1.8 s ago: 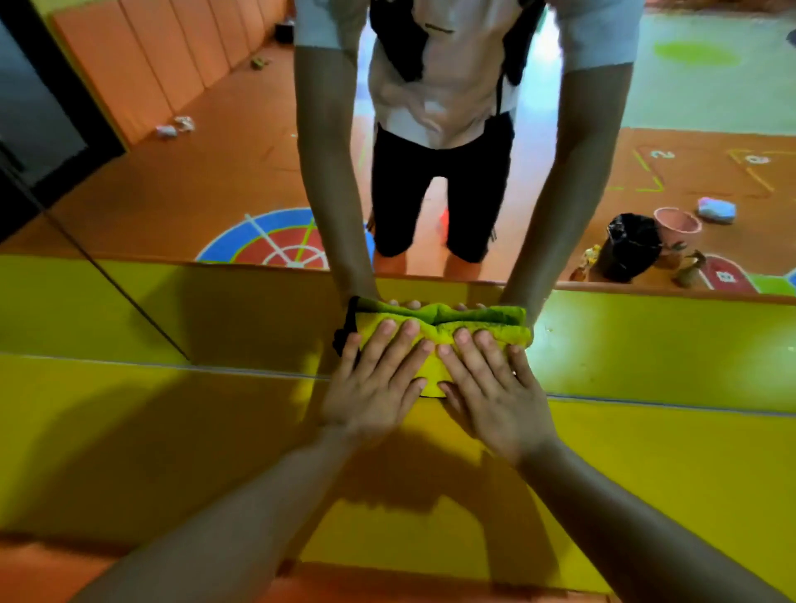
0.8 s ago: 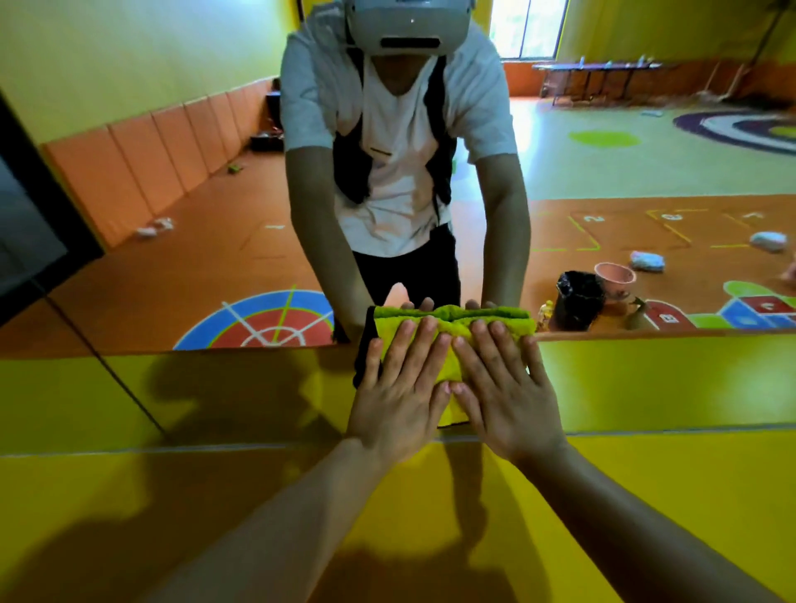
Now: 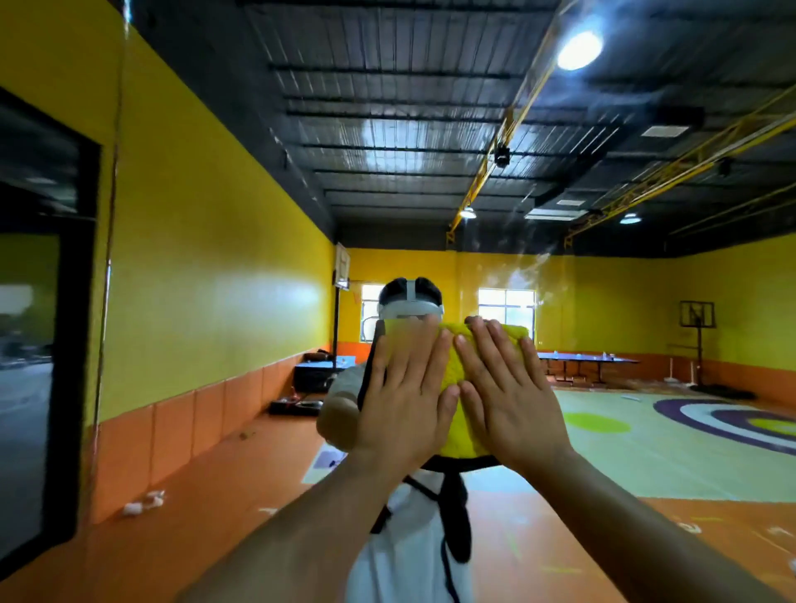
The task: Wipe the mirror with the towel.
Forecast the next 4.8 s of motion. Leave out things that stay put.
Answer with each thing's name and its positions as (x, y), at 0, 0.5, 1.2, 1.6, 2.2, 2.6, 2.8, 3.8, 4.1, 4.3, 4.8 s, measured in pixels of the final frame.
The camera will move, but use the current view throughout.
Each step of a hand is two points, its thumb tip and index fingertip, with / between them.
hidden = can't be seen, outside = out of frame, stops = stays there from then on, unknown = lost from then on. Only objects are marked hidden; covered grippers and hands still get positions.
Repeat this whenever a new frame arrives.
yellow towel with black trim: (453, 392) (471, 165) (547, 145) (583, 148) (575, 156) (575, 213) (575, 240) (581, 395) (580, 436) (581, 471) (574, 599)
left hand: (453, 379)/(438, 328) (471, 143)/(460, 97) (547, 129)/(535, 78) (584, 122)/(568, 75) (579, 126)/(572, 82) (574, 189)/(568, 146) (572, 218)/(564, 174) (569, 382)/(559, 336) (569, 425)/(559, 378) (570, 466)/(563, 415) (564, 602)/(558, 545)
right hand: (467, 379)/(468, 333) (486, 144)/(485, 103) (569, 130)/(562, 88) (608, 131)/(599, 90) (596, 125)/(595, 81) (596, 194)/(597, 144) (597, 216)/(599, 170) (592, 381)/(593, 334) (589, 425)/(587, 378) (586, 466)/(583, 416) outside/(578, 551)

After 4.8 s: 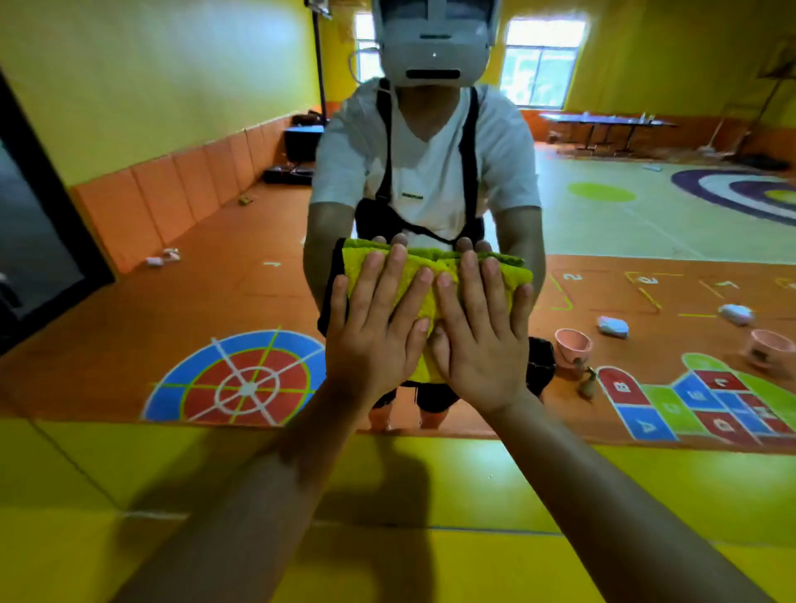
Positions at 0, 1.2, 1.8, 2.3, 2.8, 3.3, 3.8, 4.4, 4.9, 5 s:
yellow towel with black trim: (430, 313) (405, 516) (463, 513) (512, 418) (656, 71) outside hidden outside outside outside
left hand: (422, 317)/(423, 264) (397, 531)/(396, 504) (463, 534)/(462, 502) (510, 420)/(501, 373) (653, 86)/outside outside unknown
right hand: (436, 320)/(444, 269) (410, 527)/(411, 503) (480, 520)/(477, 496) (528, 406)/(545, 379) (646, 114)/outside outside unknown

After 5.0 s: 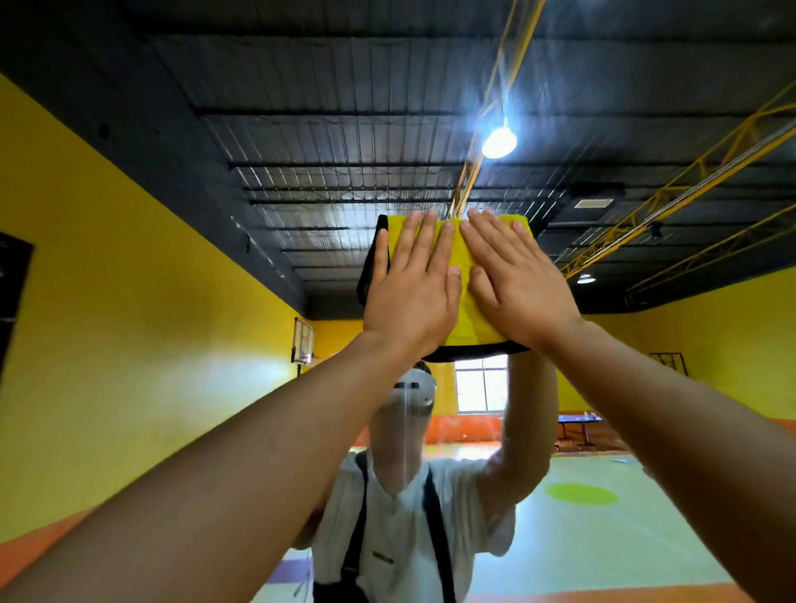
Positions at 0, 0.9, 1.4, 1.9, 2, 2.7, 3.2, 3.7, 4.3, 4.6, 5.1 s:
yellow towel with black trim: (458, 286) (478, 336) (480, 427) (489, 532) (490, 558) outside outside outside outside outside outside
left hand: (451, 266)/(442, 220) (466, 324)/(455, 276) (462, 417)/(453, 362) (467, 521)/(457, 460) (466, 545)/(457, 482) outside outside outside outside outside outside
right hand: (477, 264)/(471, 220) (495, 324)/(493, 275) (500, 416)/(498, 363) (511, 520)/(503, 462) (511, 546)/(504, 486) outside outside outside outside outside outside

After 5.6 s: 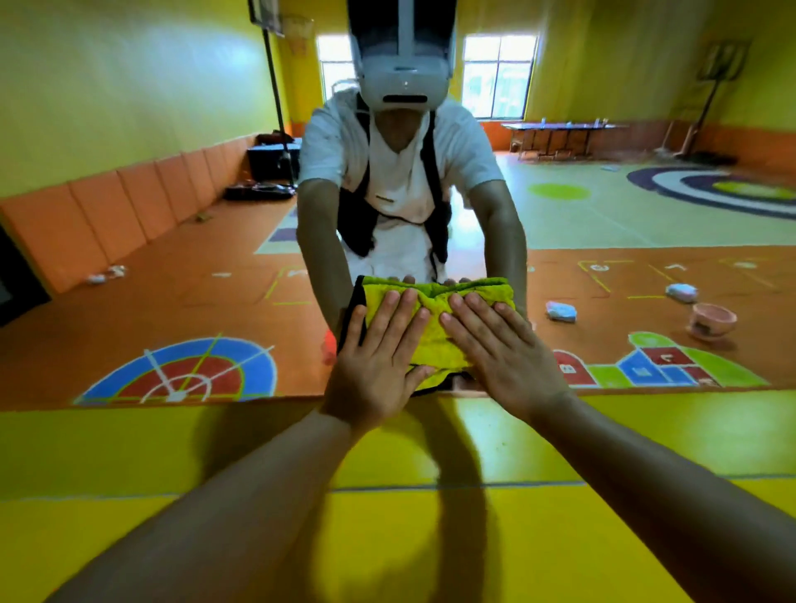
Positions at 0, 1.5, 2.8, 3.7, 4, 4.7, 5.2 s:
yellow towel with black trim: (434, 333) hidden hidden outside outside (693, 42) (619, 232)

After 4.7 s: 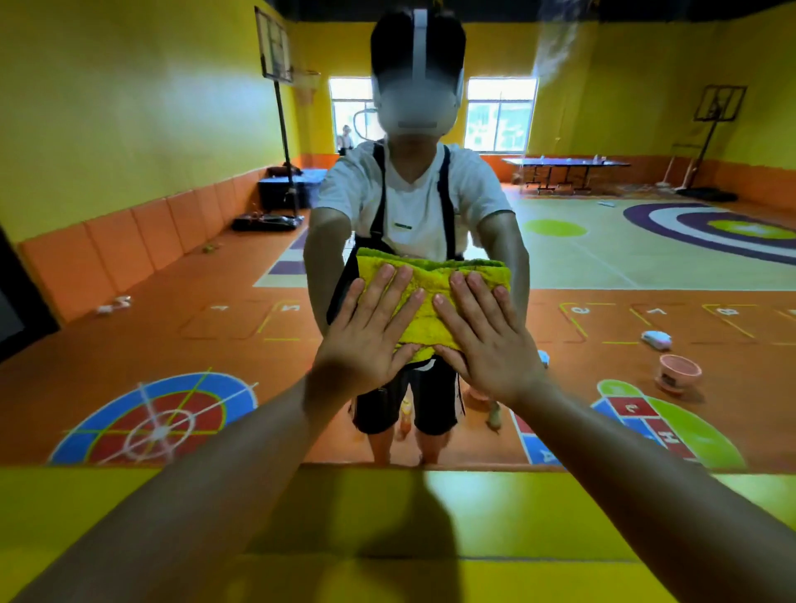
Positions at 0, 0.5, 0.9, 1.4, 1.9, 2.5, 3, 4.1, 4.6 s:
yellow towel with black trim: (427, 307) (418, 402) (414, 460) (408, 528) (428, 545) (485, 519) (523, 392) outside outside
left hand: (418, 340)/(413, 289) (407, 426)/(409, 384) (403, 481)/(404, 447) (400, 549)/(402, 520) (419, 562)/(421, 537) (483, 542)/(475, 497) (510, 405)/(509, 354) outside outside
right hand: (439, 342)/(444, 294) (436, 427)/(430, 390) (431, 479)/(422, 451) (434, 537)/(417, 521) (457, 558)/(437, 547) (529, 524)/(502, 510) (578, 397)/(546, 370) outside outside

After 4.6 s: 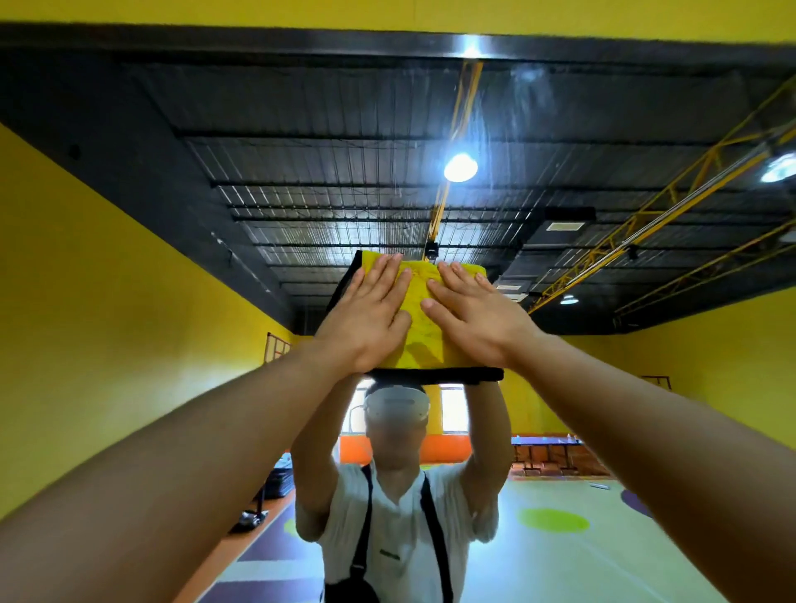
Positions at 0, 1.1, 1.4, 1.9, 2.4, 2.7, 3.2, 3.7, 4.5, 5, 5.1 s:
yellow towel with black trim: (419, 318) (504, 332) (510, 405) (536, 569) outside outside outside outside outside outside outside
left hand: (410, 306)/(405, 261) (500, 321)/(484, 280) (503, 401)/(486, 356) (531, 568)/(520, 508) outside outside outside outside outside outside outside
right hand: (429, 304)/(430, 272) (522, 321)/(522, 282) (532, 401)/(532, 357) (555, 567)/(547, 512) outside outside outside outside outside outside outside

